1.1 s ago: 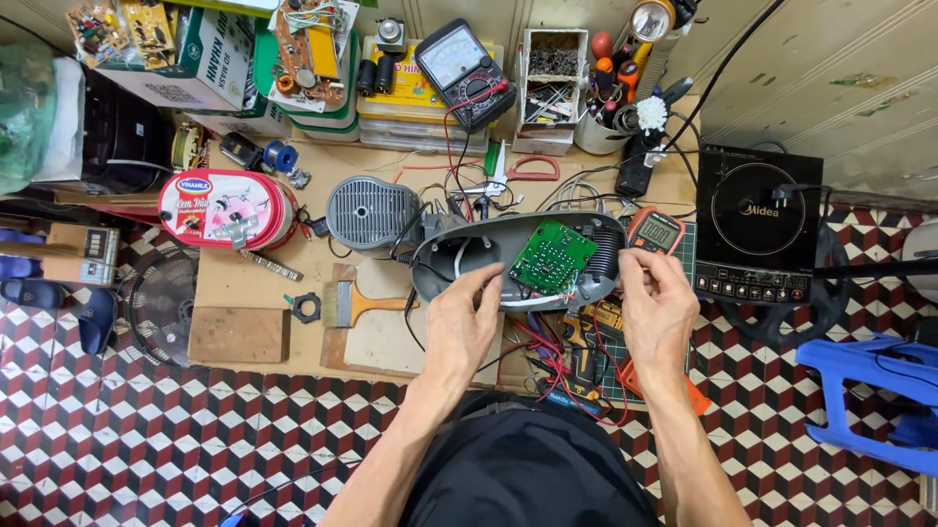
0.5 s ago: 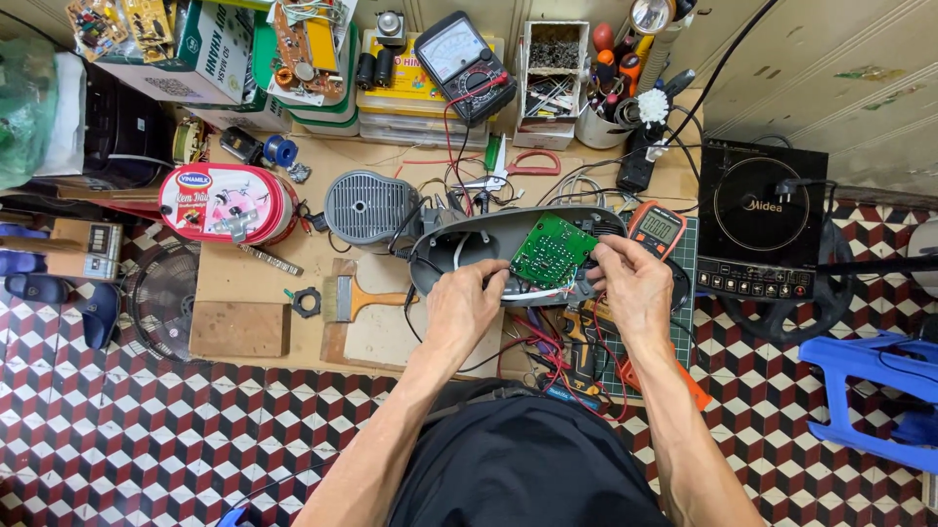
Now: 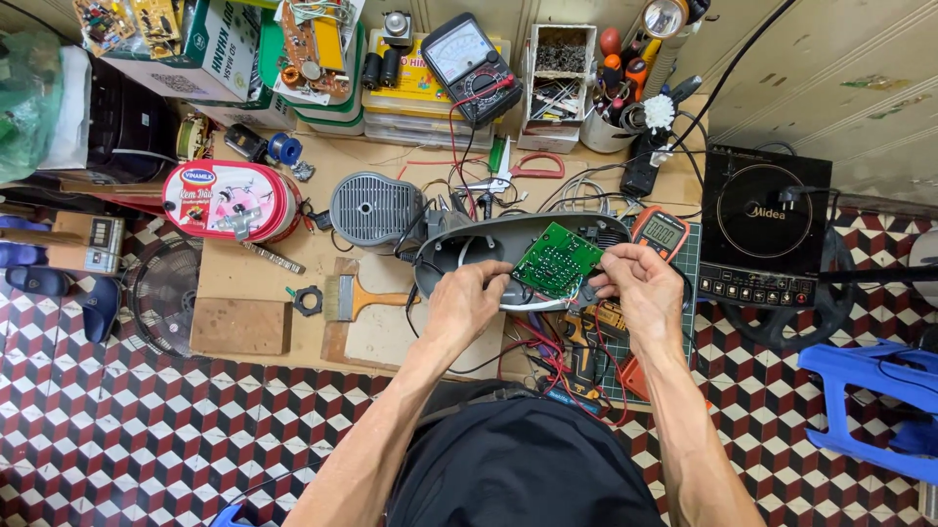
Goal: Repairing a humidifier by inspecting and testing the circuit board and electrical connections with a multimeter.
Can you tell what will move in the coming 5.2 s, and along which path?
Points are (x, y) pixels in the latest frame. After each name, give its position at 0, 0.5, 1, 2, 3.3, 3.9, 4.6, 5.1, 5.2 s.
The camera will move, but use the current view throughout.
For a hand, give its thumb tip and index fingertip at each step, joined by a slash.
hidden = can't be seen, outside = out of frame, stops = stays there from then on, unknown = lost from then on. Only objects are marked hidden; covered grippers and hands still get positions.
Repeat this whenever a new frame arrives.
green and yellow circuit board: (557, 261) (566, 265) (568, 279) (566, 293) stops
left hand: (503, 277)/(506, 268) (509, 273)/(516, 269) (522, 291)/(514, 260) (572, 346)/(522, 253) (545, 353)/(508, 261) (539, 346)/(506, 258) (538, 348)/(510, 268) (563, 357)/(518, 252) (576, 349)/(522, 240)
right hand: (609, 256)/(606, 252) (621, 267)/(616, 258) (630, 301)/(627, 287) (615, 329)/(612, 314) (631, 331)/(638, 301) (633, 329)/(637, 301) (626, 322)/(631, 293) (621, 319)/(619, 295) (624, 317)/(618, 294)

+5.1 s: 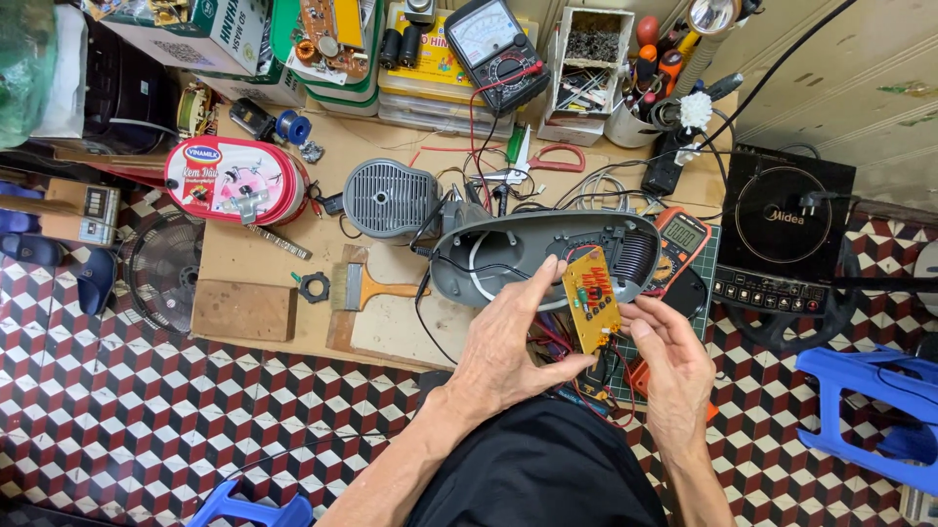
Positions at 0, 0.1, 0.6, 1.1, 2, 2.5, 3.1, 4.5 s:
green and yellow circuit board: (591, 299) (593, 296) (606, 263) (601, 250) (595, 251) (587, 252) stops
left hand: (586, 363)/(547, 255) (600, 357)/(554, 243) (623, 277)/(566, 215) (557, 241)/(553, 205) (549, 264)/(545, 240) (541, 266)/(534, 247) (540, 267)/(533, 249) (541, 268)/(527, 254)
right hand: (642, 325)/(640, 299) (646, 323)/(639, 298) (657, 311)/(661, 291) (661, 281)/(659, 270) (660, 253)/(660, 246) (649, 247)/(650, 240) stops

